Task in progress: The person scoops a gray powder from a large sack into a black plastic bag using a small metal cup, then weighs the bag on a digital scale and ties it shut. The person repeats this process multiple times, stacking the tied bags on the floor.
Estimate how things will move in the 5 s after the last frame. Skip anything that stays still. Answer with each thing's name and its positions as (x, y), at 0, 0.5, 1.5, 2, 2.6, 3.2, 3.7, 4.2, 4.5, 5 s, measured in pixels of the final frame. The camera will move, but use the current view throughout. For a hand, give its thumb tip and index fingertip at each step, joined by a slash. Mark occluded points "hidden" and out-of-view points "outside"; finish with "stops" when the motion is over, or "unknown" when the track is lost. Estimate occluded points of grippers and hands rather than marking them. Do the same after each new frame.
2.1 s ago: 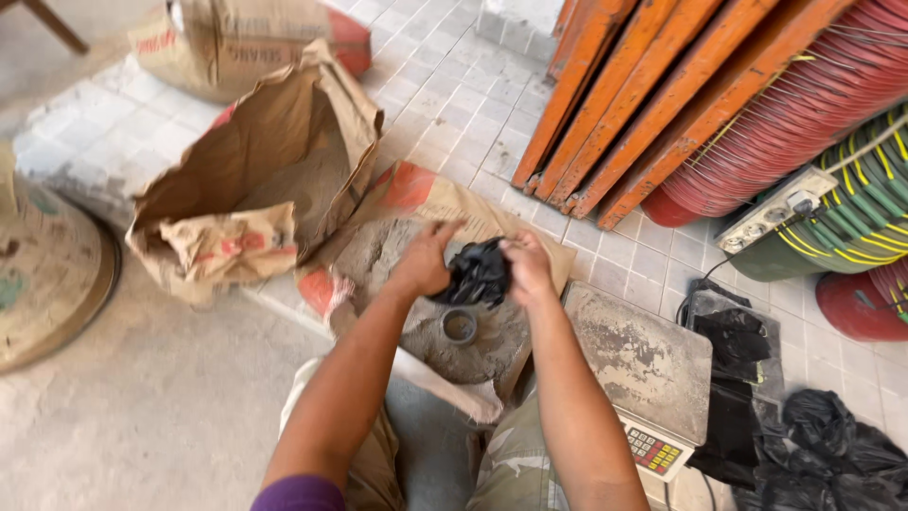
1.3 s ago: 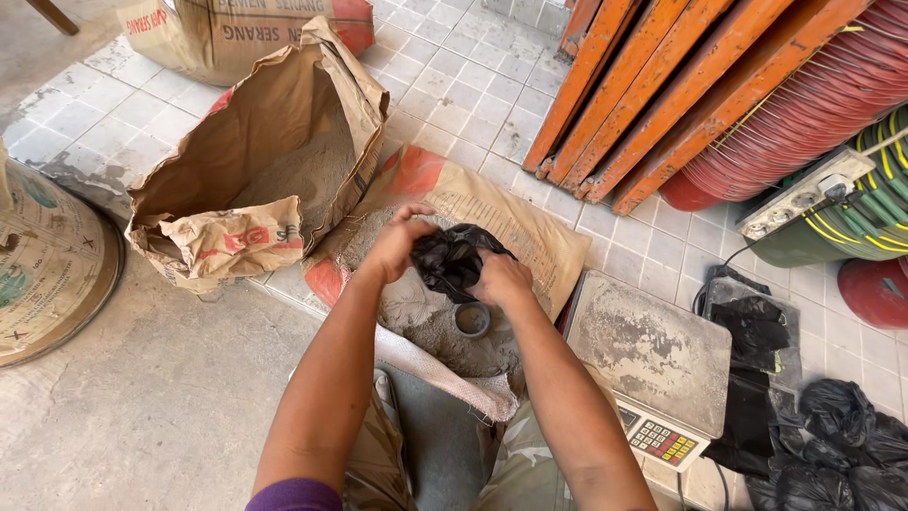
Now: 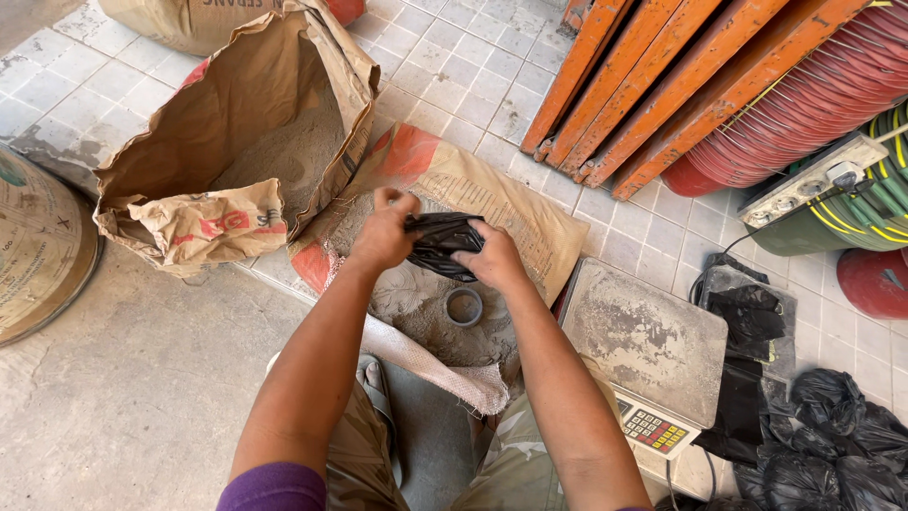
black plastic bag: (444, 243) (444, 264) (420, 266) (424, 264) (428, 235) (432, 234) (445, 211) (437, 195) (444, 188) (450, 209)
small gray metal cup: (463, 305) (463, 305) (463, 305) (463, 305) (454, 309) (459, 286) (444, 271) (428, 254) (408, 239) (401, 261)
left hand: (421, 235)/(414, 217) (414, 262)/(402, 245) (392, 245)/(391, 240) (393, 263)/(383, 247) (391, 241)/(386, 223) (400, 244)/(393, 223) (408, 225)/(398, 206) (394, 205)/(382, 190) (401, 198)/(389, 183) (411, 219)/(401, 200)
right hand: (457, 257)/(469, 223) (465, 299)/(469, 248) (459, 284)/(449, 282) (464, 286)/(458, 264) (446, 318)/(463, 301) (460, 309)/(469, 278) (467, 268)/(471, 245) (432, 252)/(439, 228) (421, 247)/(424, 221) (408, 269)/(405, 240)

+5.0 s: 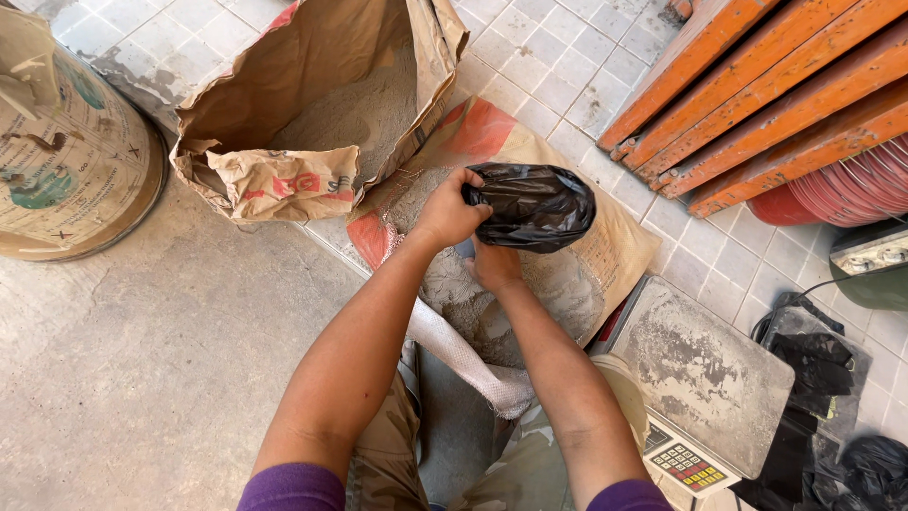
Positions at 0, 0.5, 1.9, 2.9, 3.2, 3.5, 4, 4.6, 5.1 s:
black plastic bag: (533, 206) (525, 212) (502, 226) (470, 262) (462, 264) (477, 260) (478, 254) (486, 255) (489, 254)
small gray metal cup: (465, 250) (474, 268) (492, 291) (487, 253) (492, 244) (539, 236) (539, 284) (506, 305) (501, 320)
left hand: (489, 210)/(481, 187) (484, 217)/(477, 195) (470, 221)/(467, 194) (461, 250)/(467, 224) (450, 245)/(455, 229) (446, 235)/(444, 224) (443, 228)/(439, 209) (445, 234)/(455, 210) (450, 238)/(470, 220)
right hand: (469, 258)/(471, 227) (476, 295)/(476, 250) (507, 291)/(507, 275) (484, 275)/(491, 242) (490, 269)/(485, 252) (523, 266)/(567, 230) (529, 311)/(556, 276) (493, 324)/(514, 315) (495, 314)/(501, 308)

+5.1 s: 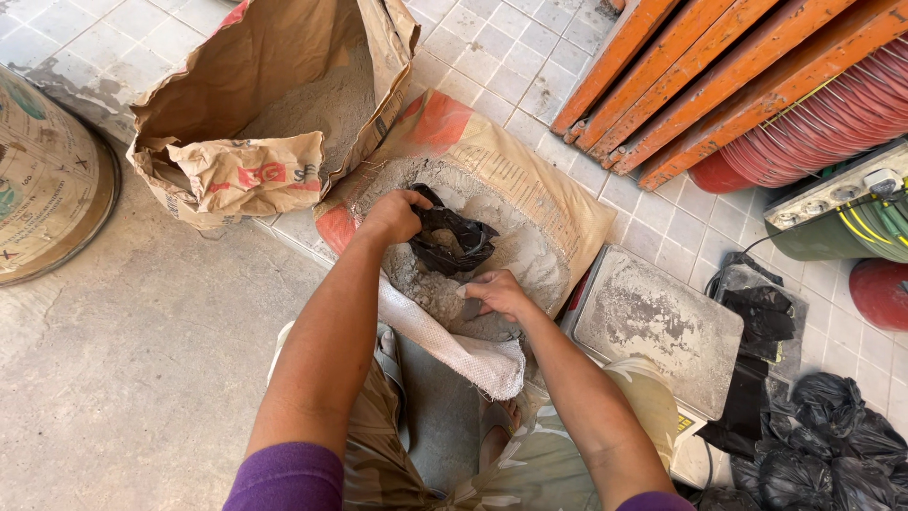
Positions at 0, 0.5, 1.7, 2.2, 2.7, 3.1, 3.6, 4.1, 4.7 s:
black plastic bag: (451, 236) (443, 237) (430, 243) (449, 238) (449, 238) (451, 238) (452, 238) (448, 238) (441, 252)
small gray metal cup: (470, 301) (482, 265) (455, 207) (513, 252) (484, 273) (468, 284) (451, 297) (480, 272) (464, 232)
left hand: (412, 223)/(430, 204) (415, 232)/(430, 212) (414, 230)/(425, 203) (409, 224)/(418, 200) (418, 224)/(422, 202) (417, 225)/(425, 201) (415, 228)/(422, 203) (413, 237)/(432, 211) (414, 241)/(429, 207)
right hand: (462, 294)/(468, 289) (497, 259)/(496, 258) (454, 235)/(461, 206) (501, 276)/(530, 241) (472, 294)/(496, 268) (457, 307)/(478, 284) (463, 292)/(465, 287) (498, 269)/(497, 266) (462, 239)/(489, 220)

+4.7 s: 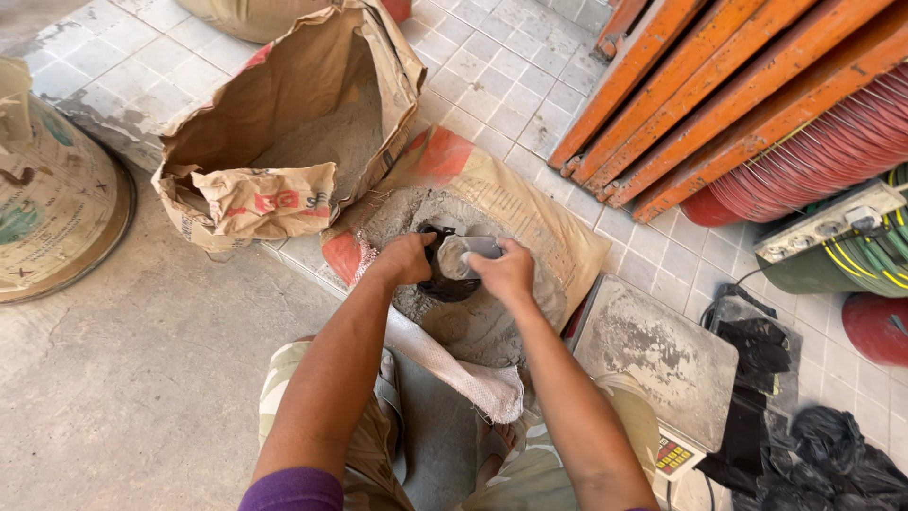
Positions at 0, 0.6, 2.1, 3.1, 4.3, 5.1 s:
black plastic bag: (444, 275) (427, 270) (458, 266) (475, 262) (731, 369) (726, 390)
small gray metal cup: (467, 255) (449, 233) (475, 312) stops
left hand: (419, 264)/(434, 232) (425, 267)/(426, 228) (422, 242)/(418, 244) (472, 219)/(466, 204) (756, 340)/(758, 314) (740, 377)/(708, 340)
right hand: (464, 263)/(490, 246) (448, 255)/(444, 233) (492, 244)/(495, 244) (512, 236)/(515, 236) (790, 372)/(794, 367) (761, 400)/(785, 399)

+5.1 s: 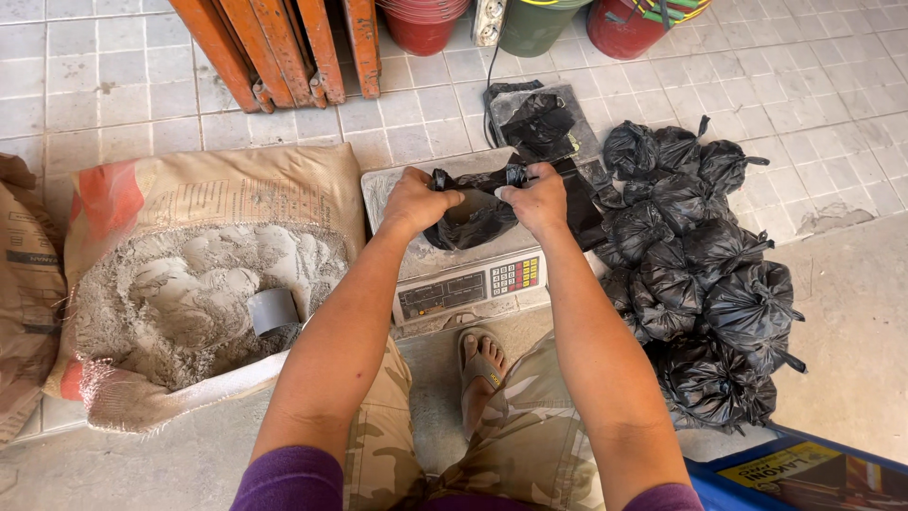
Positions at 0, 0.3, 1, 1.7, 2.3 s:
black plastic bag: (472, 210) (474, 210) (435, 201) (168, 282) (152, 309)
left hand: (459, 197)/(428, 182) (465, 203)/(442, 194) (405, 156)/(401, 164) (106, 256)/(109, 269) (90, 274)/(90, 264)
right hand: (503, 194)/(524, 175) (501, 191)/(520, 175) (486, 162)/(484, 156) (188, 214)/(185, 213) (227, 352)/(227, 306)

